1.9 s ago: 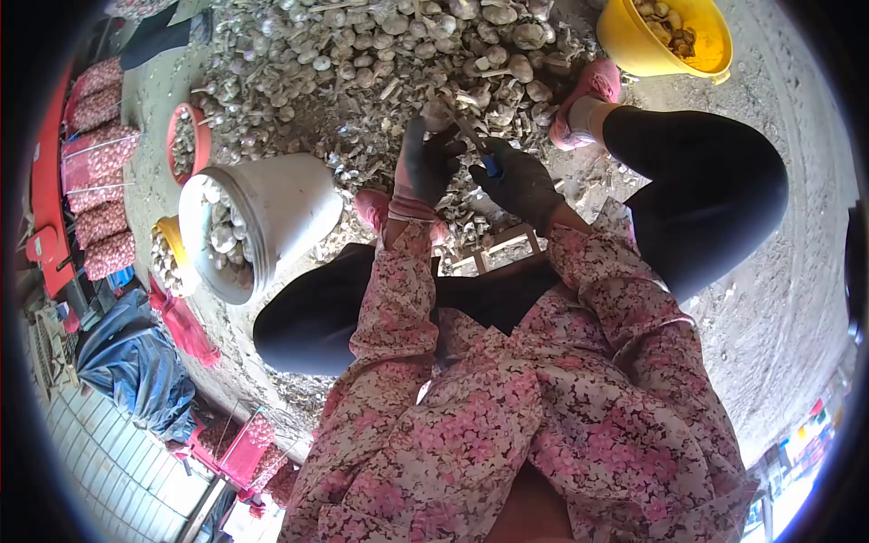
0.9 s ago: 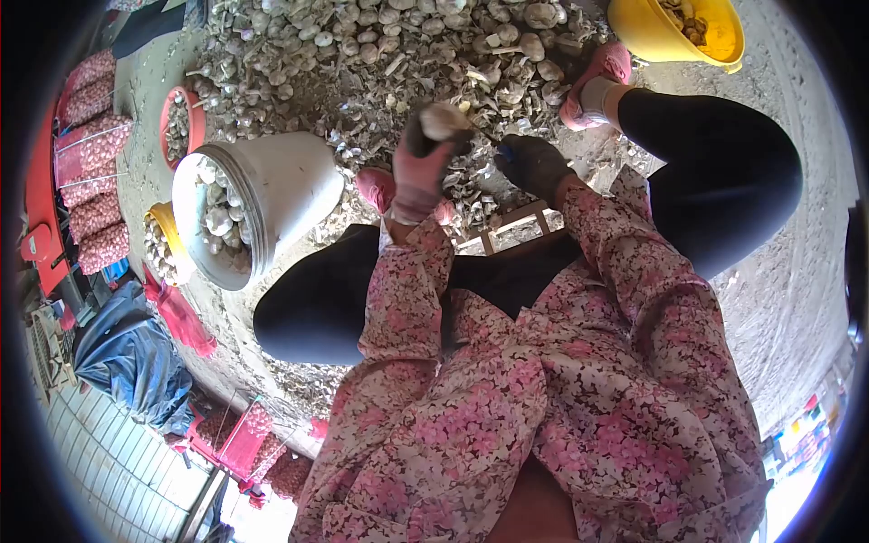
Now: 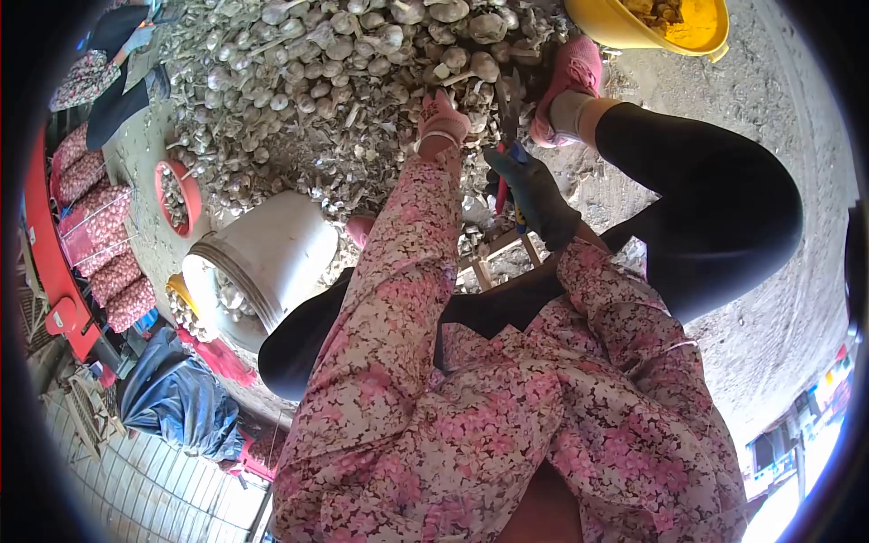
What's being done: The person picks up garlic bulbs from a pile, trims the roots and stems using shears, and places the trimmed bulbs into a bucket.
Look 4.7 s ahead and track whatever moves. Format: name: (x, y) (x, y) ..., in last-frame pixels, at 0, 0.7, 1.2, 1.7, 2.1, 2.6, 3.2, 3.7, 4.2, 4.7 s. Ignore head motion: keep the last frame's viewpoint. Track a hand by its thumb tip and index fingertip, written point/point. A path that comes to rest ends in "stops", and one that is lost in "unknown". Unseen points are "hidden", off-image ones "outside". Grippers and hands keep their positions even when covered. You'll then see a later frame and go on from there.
shears with blue and red handles: (509, 143) (461, 192) (463, 219) (469, 221) (477, 196) (456, 232) (520, 171) (505, 147) (462, 216) (459, 227)
garlic bulb: hidden (388, 172) (408, 213) (409, 209) (398, 221) (396, 245) hidden hidden hidden hidden
garlic bulb: hidden hidden hidden hidden hidden hidden hidden (436, 120) (399, 198) (404, 210)
left hand: (463, 116)/(436, 92) (405, 190)/(375, 155) (437, 229)/(405, 193) (434, 227)/(403, 191) (390, 235)/(400, 199) (371, 249)/(388, 231) (448, 134)/(444, 129) (435, 128)/(438, 113) (404, 222)/(388, 180) (416, 230)/(393, 191)
right hand: (490, 152)/(491, 165) (467, 208)/(479, 171) (470, 234)/(476, 203) (478, 230)/(481, 203) (477, 213)/(488, 201) (448, 257)/(459, 242) (499, 171)/(491, 184) (482, 164)/(498, 154) (460, 242)/(475, 203) (460, 248)/(470, 225)

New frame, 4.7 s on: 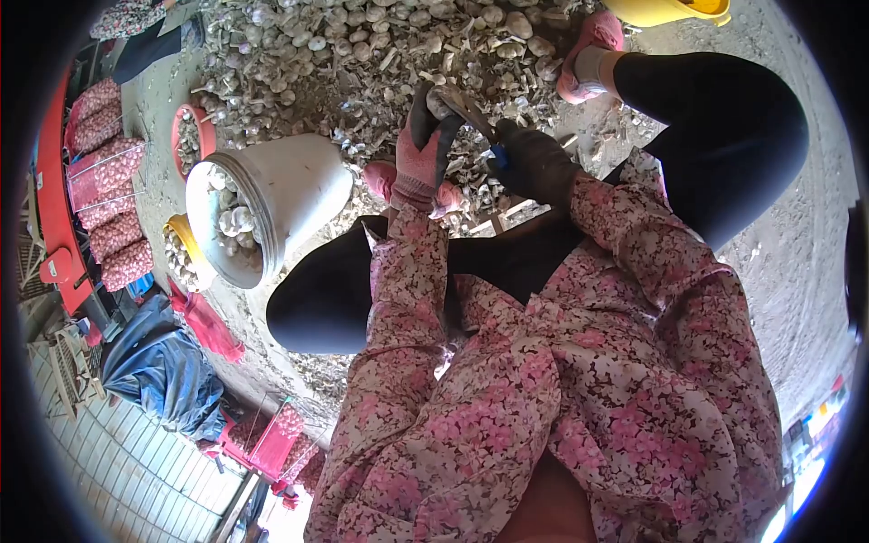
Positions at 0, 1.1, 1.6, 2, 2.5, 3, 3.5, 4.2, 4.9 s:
shears with blue and red handles: (492, 141) (525, 81) (515, 68) (494, 96) (497, 104) (502, 122) (526, 86) (535, 68) (506, 69)
garlic bulb: hidden outside (442, 19) (449, 60) (442, 90) (445, 99) hidden hidden hidden
garlic bulb: hidden outside outside outside outside outside outside outside (452, 38)
left hand: (454, 118)/(433, 87) outside (434, 18)/(449, 13) (447, 81)/(442, 58) (420, 89)/(453, 78) (465, 106)/(440, 87) (258, 159)/(253, 151) outside (464, 45)/(447, 23)
right hand: (491, 162)/(503, 141) (504, 85)/(505, 94) (503, 79)/(523, 64) (486, 117)/(501, 93) (493, 115)/(501, 113) (509, 134)/(514, 100) (505, 96)/(503, 108) (517, 62)/(509, 80) (504, 85)/(524, 52)

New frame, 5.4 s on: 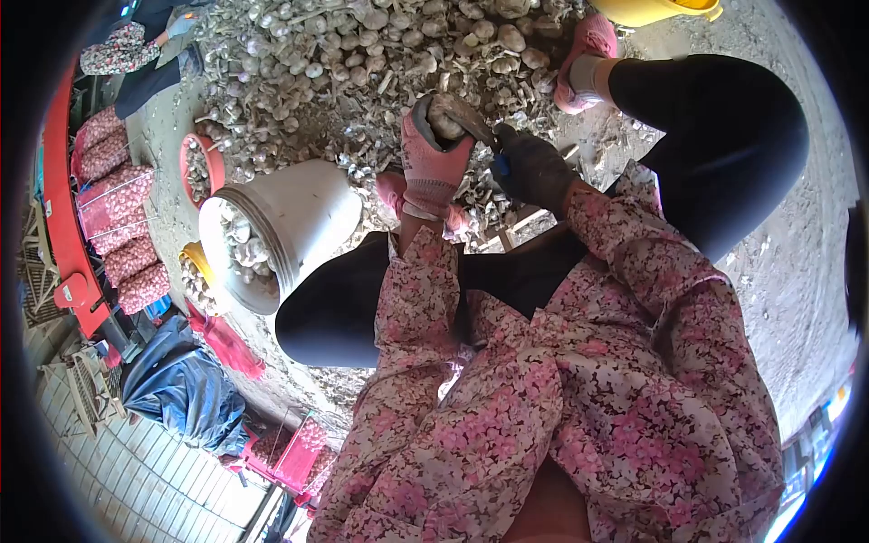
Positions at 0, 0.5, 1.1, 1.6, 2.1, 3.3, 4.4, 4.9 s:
shears with blue and red handles: (494, 143) (516, 121) (498, 157) (486, 140) (512, 111) (510, 116) (517, 134) (493, 160)
garlic bulb: (447, 118) (412, 106) (410, 136) (372, 147) hidden hidden hidden hidden
garlic bulb: hidden hidden hidden hidden hidden (447, 95) (396, 122) (419, 145)
left hand: (471, 134)/(429, 99) (430, 115)/(420, 87) (396, 162)/(410, 125) (357, 171)/(364, 141) (399, 70)/(403, 64) (462, 113)/(435, 85) (386, 146)/(396, 110) (405, 175)/(409, 125)
right hand: (495, 162)/(502, 140) (516, 144)/(530, 140) (498, 192)/(503, 144) (482, 180)/(485, 166) (497, 128)/(499, 117) (523, 148)/(535, 98) (503, 156)/(511, 144) (485, 189)/(495, 188)

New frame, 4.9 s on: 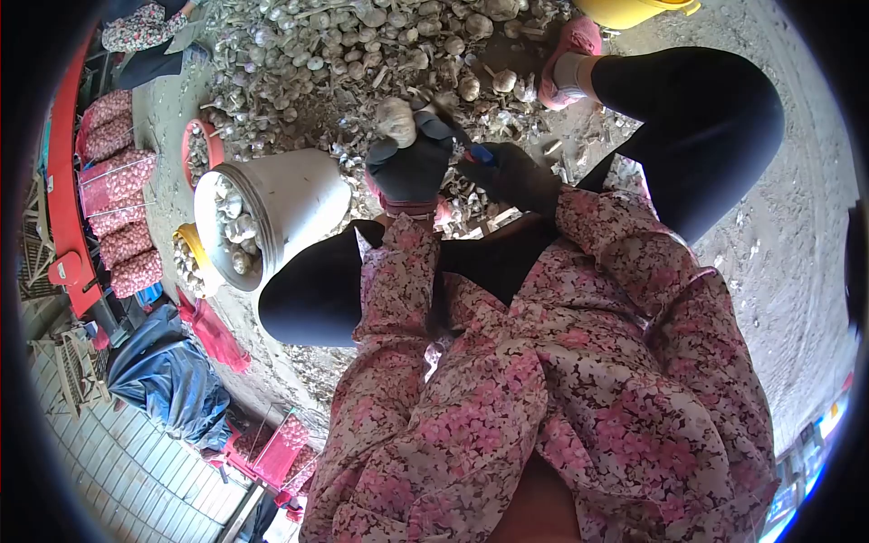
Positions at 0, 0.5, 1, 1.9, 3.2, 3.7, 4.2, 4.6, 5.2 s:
shears with blue and red handles: (470, 145) (495, 113) (515, 93) (467, 134) (467, 146) (480, 149) (505, 110) (517, 85) (491, 108)
garlic bulb: (468, 87) (468, 87) (472, 94) (406, 104) (417, 122) (421, 111) hidden hidden hidden
garlic bulb: (524, 90) (524, 90) (524, 90) (524, 90) (524, 90) (524, 90) (524, 90) (494, 89) (437, 91)
left hand: (380, 147)/(388, 103) (355, 119)/(347, 120) (479, 105)/(477, 101) (406, 107)/(413, 105) (443, 130)/(411, 107) (434, 125)/(415, 102) (371, 116)/(366, 111) (526, 110)/(499, 94) (440, 96)/(432, 80)
right hand: (461, 171)/(472, 173) (476, 122)/(476, 145) (497, 97)/(496, 109) (459, 157)/(473, 141) (474, 170)/(484, 137) (485, 157)/(495, 155) (481, 120)/(485, 134) (494, 96)/(499, 94) (494, 122)/(504, 101)

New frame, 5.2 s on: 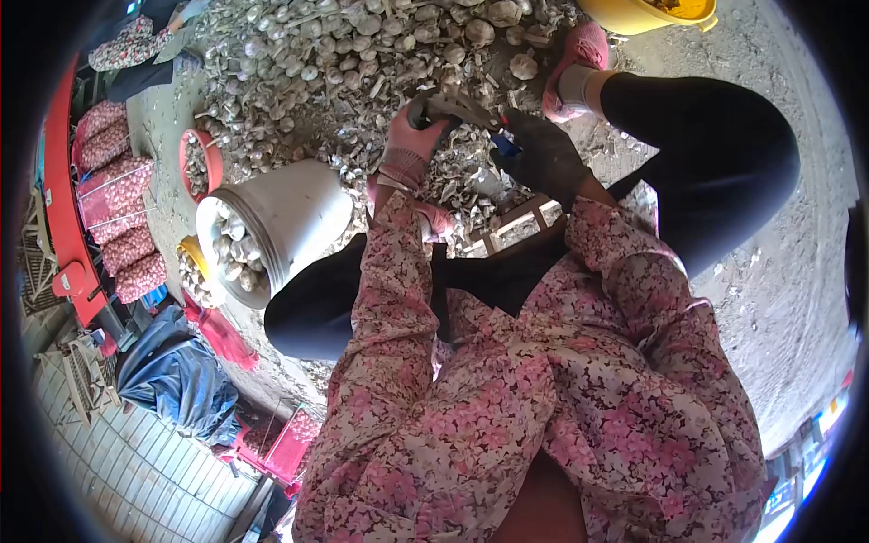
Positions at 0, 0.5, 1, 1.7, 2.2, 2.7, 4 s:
shears with blue and red handles: (496, 130) (467, 169) (469, 142) (467, 169) (484, 143) (486, 138) (464, 154)
garlic bulb: (439, 109) (414, 154) (405, 123) (415, 144) (424, 141) hidden hidden
left hand: (442, 116)/(433, 98) (374, 140)/(421, 144) (417, 138)/(388, 108) (432, 148)/(398, 133) (440, 153)/(413, 130) (318, 167)/(314, 160) (418, 157)/(400, 129)
right hand: (498, 147)/(509, 123) (467, 181)/(478, 167) (474, 153)/(483, 127) (471, 191)/(484, 157) (485, 158)/(497, 156) (469, 153)/(478, 165) (473, 165)/(473, 126)

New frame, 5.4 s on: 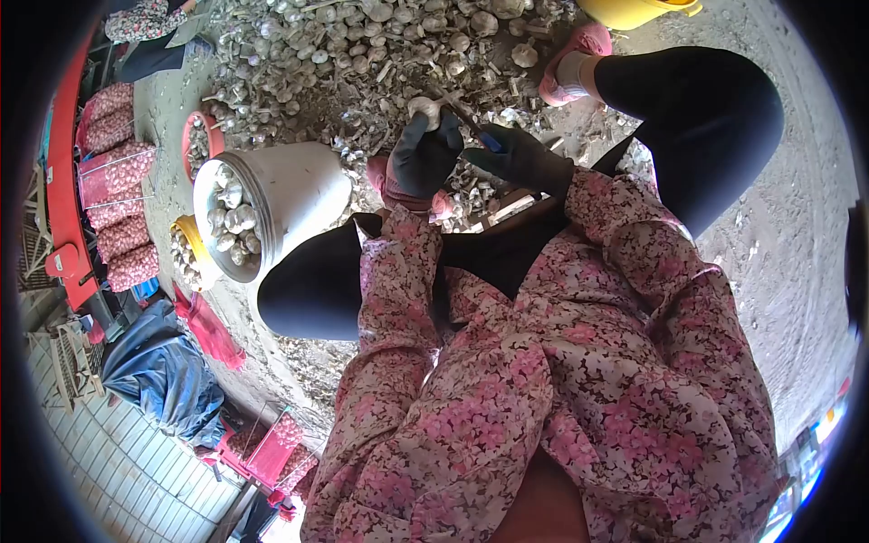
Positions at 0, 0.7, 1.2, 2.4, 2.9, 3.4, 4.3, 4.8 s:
shears with blue and red handles: (479, 133) (482, 117) (481, 82) (464, 134) (476, 146) (514, 111) (478, 127) (457, 143)
garlic bulb: (524, 54) (524, 54) (524, 54) (524, 54) (524, 54) (524, 54) (442, 101) (420, 117)
left hand: (417, 119)/(428, 103) (314, 147)/(319, 145) (381, 121)/(393, 125) (434, 129)/(413, 109) (444, 137)/(426, 122) (233, 213)/(237, 189) (397, 95)/(434, 101) (381, 119)/(400, 113)
right hand: (467, 159)/(474, 145) (475, 130)/(494, 116) (483, 85)/(500, 86) (472, 155)/(478, 109) (481, 152)/(489, 144) (512, 123)/(528, 128) (478, 141)/(491, 130) (449, 167)/(457, 144)

